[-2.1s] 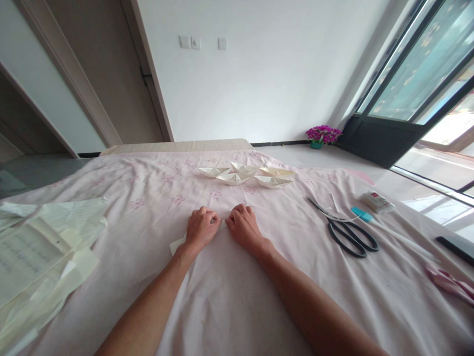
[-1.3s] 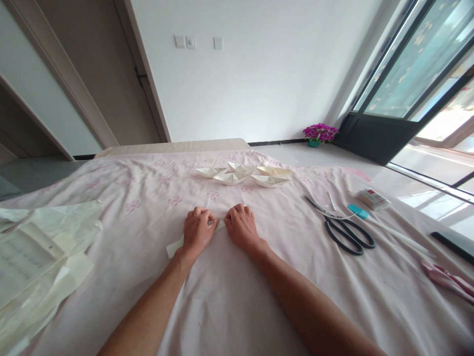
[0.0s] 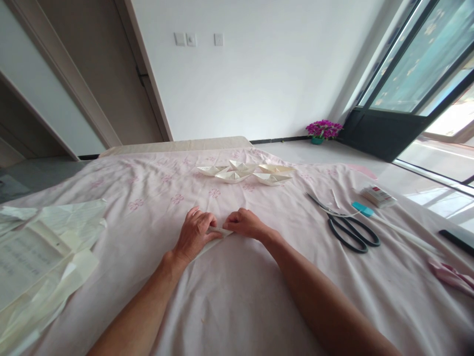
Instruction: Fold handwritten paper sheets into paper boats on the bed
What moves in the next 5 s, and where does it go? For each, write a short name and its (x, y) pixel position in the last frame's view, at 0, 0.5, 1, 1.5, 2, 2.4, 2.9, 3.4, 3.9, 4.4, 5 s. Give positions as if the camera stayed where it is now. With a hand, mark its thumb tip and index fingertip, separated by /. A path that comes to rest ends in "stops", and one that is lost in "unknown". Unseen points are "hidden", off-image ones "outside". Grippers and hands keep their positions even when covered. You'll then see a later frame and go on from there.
folded handwritten paper sheet: (208, 244) (208, 242) (205, 237) (204, 249) (216, 243) (212, 239) (204, 222) (210, 210) (209, 215) (217, 214) (224, 211)
left hand: (221, 234)/(213, 228) (221, 228)/(216, 230) (212, 216)/(210, 224) (215, 216)/(213, 221) (217, 214)/(214, 221) (211, 210)/(208, 218) (194, 208)/(191, 211) (189, 211)/(188, 211) (187, 218)/(188, 221) (199, 214)/(193, 212) (210, 212)/(203, 200)
right hand: (226, 226)/(228, 231) (226, 223)/(229, 231) (223, 219)/(219, 216) (226, 212)/(223, 216) (219, 217)/(225, 227) (216, 226)/(222, 233) (227, 219)/(226, 223) (237, 209)/(232, 211) (237, 213)/(234, 215) (243, 215)/(238, 216) (242, 215)/(240, 216)

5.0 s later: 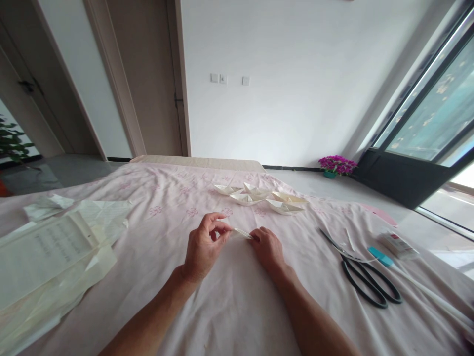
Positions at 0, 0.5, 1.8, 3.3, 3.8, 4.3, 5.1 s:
folded handwritten paper sheet: (238, 232) (233, 230) (231, 246) (224, 266) (209, 261) (228, 249) (231, 253)
left hand: (230, 231)/(224, 219) (224, 227)/(219, 215) (209, 249)/(217, 257) (230, 261)/(224, 247) (218, 256)/(218, 251) (227, 256)/(229, 243) (227, 259)/(233, 257)
right hand: (253, 240)/(250, 240) (252, 240)/(251, 240) (258, 239)/(252, 237) (241, 249)/(245, 237) (241, 248)/(240, 243) (242, 247)/(239, 239) (253, 251)/(242, 251)

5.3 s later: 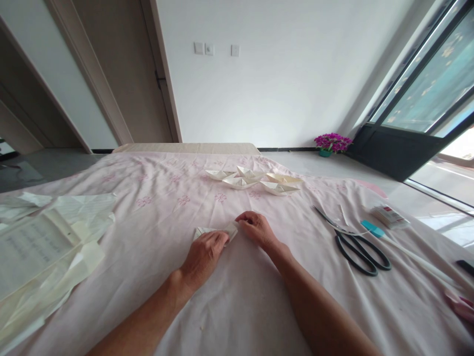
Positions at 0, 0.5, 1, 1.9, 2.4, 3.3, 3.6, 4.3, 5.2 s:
folded handwritten paper sheet: (220, 231) (214, 230) (212, 230) (228, 236) (227, 233) (228, 232) (229, 233) (229, 235) (229, 237)
left hand: (220, 245)/(228, 246) (225, 245)/(233, 240) (226, 244)/(232, 244) (222, 244)/(231, 236) (227, 239)/(231, 216) (228, 235)/(226, 214) (229, 236)/(227, 216) (228, 233)/(229, 233) (227, 231)/(225, 236)
right hand: (243, 223)/(237, 224) (236, 227)/(235, 227) (240, 229)/(234, 230) (244, 234)/(238, 233) (238, 231)/(238, 231) stops

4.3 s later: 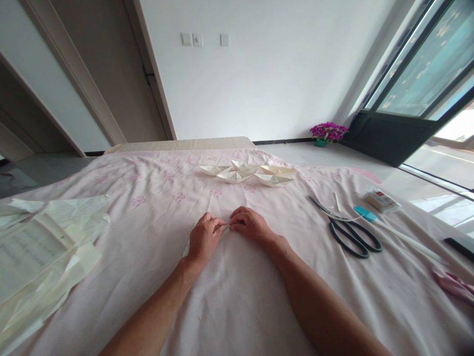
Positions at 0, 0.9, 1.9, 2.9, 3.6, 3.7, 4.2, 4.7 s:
folded handwritten paper sheet: (224, 228) (225, 230) (218, 237) (209, 243) (215, 243) (213, 243) (209, 231) (215, 210)
left hand: (224, 226)/(224, 226) (223, 224)/(221, 229) (222, 226)/(218, 224) (217, 213)/(217, 215) (216, 210)/(216, 218) (214, 209)/(214, 216) (202, 204)/(205, 211) (217, 209)/(211, 197)
right hand: (233, 227)/(230, 226) (233, 225)/(234, 225) (231, 228)/(229, 226) (229, 215)/(225, 225) (217, 223)/(229, 235) (215, 224)/(228, 235) (218, 229)/(228, 236) (221, 223)/(219, 221)

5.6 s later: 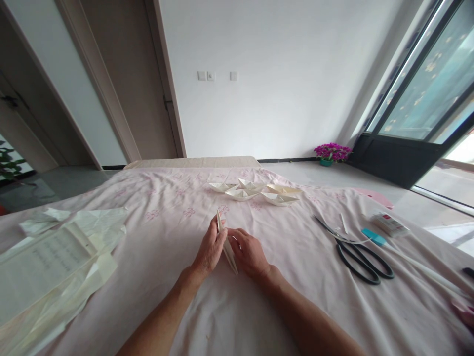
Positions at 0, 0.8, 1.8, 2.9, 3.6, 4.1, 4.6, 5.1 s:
folded handwritten paper sheet: (227, 247) (233, 249) (230, 247) (230, 248) (230, 247) (230, 249) (238, 251) (230, 235)
left hand: (226, 228)/(225, 217) (225, 241)/(229, 225) (216, 242)/(229, 231) (211, 245)/(218, 238) (211, 245)/(223, 242) (214, 241)/(225, 243) (242, 266)/(240, 253) (227, 255)/(237, 249)
right hand: (232, 238)/(224, 232) (236, 237)/(231, 229) (243, 242)/(233, 228) (242, 242)/(230, 235) (250, 253)/(230, 241) (245, 243)/(232, 236) (243, 242)/(236, 238) (249, 236)/(246, 238)

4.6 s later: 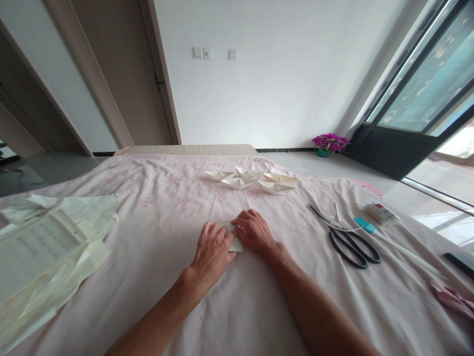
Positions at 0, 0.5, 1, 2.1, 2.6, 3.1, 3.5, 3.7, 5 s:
folded handwritten paper sheet: (233, 238) (225, 223) (220, 216) (223, 217) (224, 224) (225, 224) (225, 225) (226, 225) (220, 216)
left hand: (237, 252)/(235, 240) (223, 242)/(233, 236) (213, 228)/(223, 226) (213, 224)/(221, 226) (219, 226)/(224, 214) (219, 224)/(224, 212) (221, 224)/(226, 212) (224, 226)/(226, 212) (223, 233)/(226, 225)
right hand: (238, 229)/(232, 225) (244, 223)/(242, 225) (237, 228)/(235, 233) (232, 204)/(233, 208) (230, 210)/(235, 213) (229, 210)/(229, 209) (227, 212)/(223, 211) (228, 213)/(223, 212) (238, 210)/(236, 202)

